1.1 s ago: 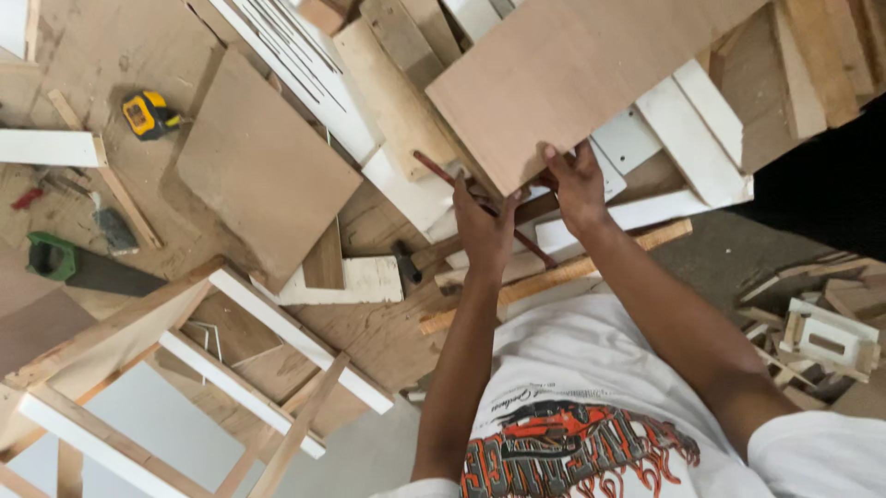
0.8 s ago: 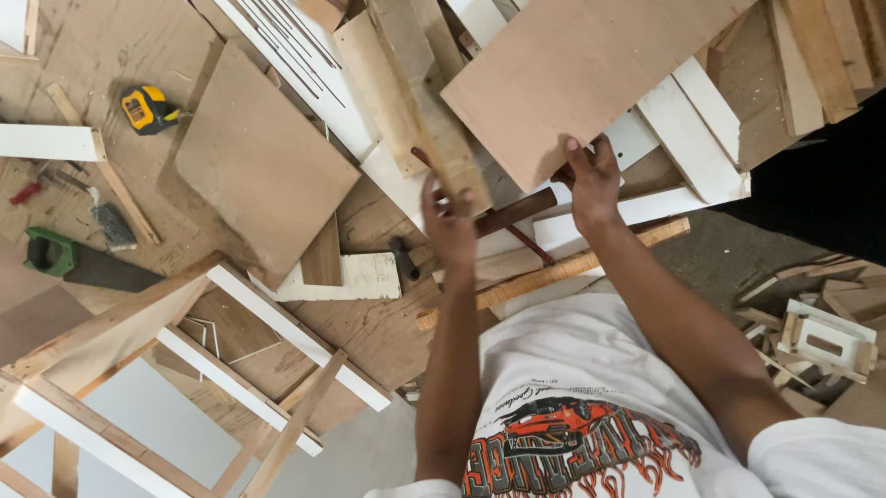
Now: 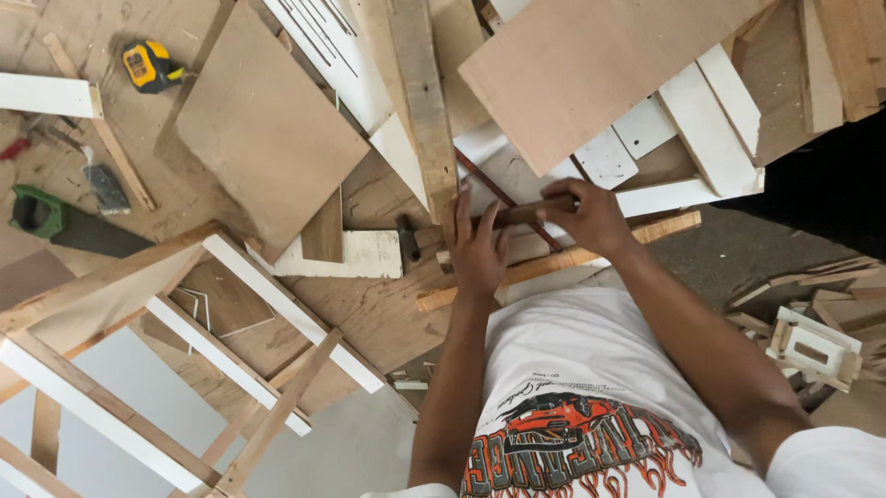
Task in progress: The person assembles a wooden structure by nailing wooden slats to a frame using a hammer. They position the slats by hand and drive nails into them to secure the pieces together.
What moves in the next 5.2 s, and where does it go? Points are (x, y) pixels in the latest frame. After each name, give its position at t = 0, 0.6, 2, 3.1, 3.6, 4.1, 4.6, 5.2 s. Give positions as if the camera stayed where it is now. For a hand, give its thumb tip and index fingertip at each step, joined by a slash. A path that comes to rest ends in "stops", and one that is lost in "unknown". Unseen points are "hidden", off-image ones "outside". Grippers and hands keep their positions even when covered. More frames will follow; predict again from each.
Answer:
hammer with wooden handle: (498, 219) (489, 245) (464, 238) (468, 235) (481, 227) stops
left hand: (512, 225)/(496, 200) (486, 253)/(468, 231) (450, 284)/(436, 272) (435, 266)/(425, 250) (433, 233)/(410, 221) (353, 125)/(336, 111) (315, 88)/(283, 70) (318, 97)/(289, 81)
right hand: (539, 211)/(547, 192) (539, 260)/(539, 237) (504, 238)/(503, 217) (496, 229)/(503, 204) (499, 218)/(500, 206) (435, 163)/(427, 144) outside outside

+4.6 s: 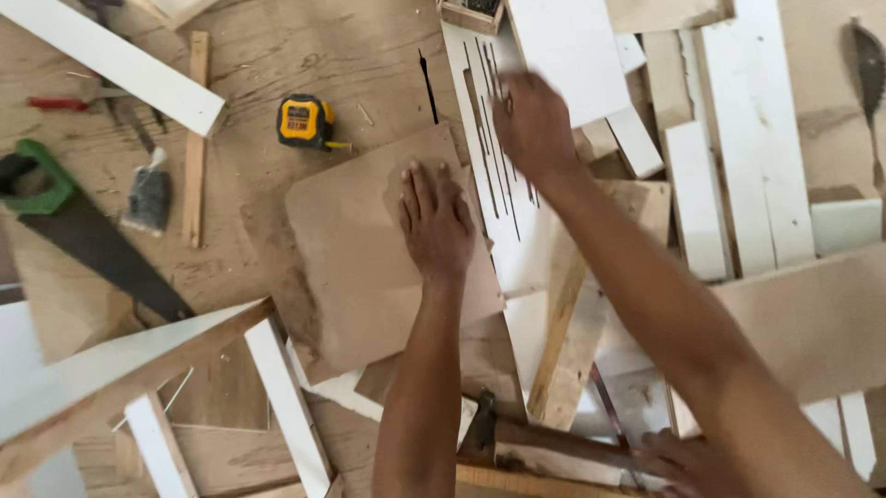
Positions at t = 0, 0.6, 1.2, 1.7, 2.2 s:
small wooden box of nails: (473, 8) (441, 43) (477, 274) (428, 440) (413, 466)
left hand: (458, 194)/(441, 161) (451, 201)/(435, 170) (432, 307)/(439, 290) (418, 460)/(417, 439) (433, 467)/(427, 438)
right hand: (497, 97)/(501, 77) (461, 82)/(449, 88) (501, 307)/(489, 295) (477, 451)/(449, 446) (456, 465)/(433, 461)

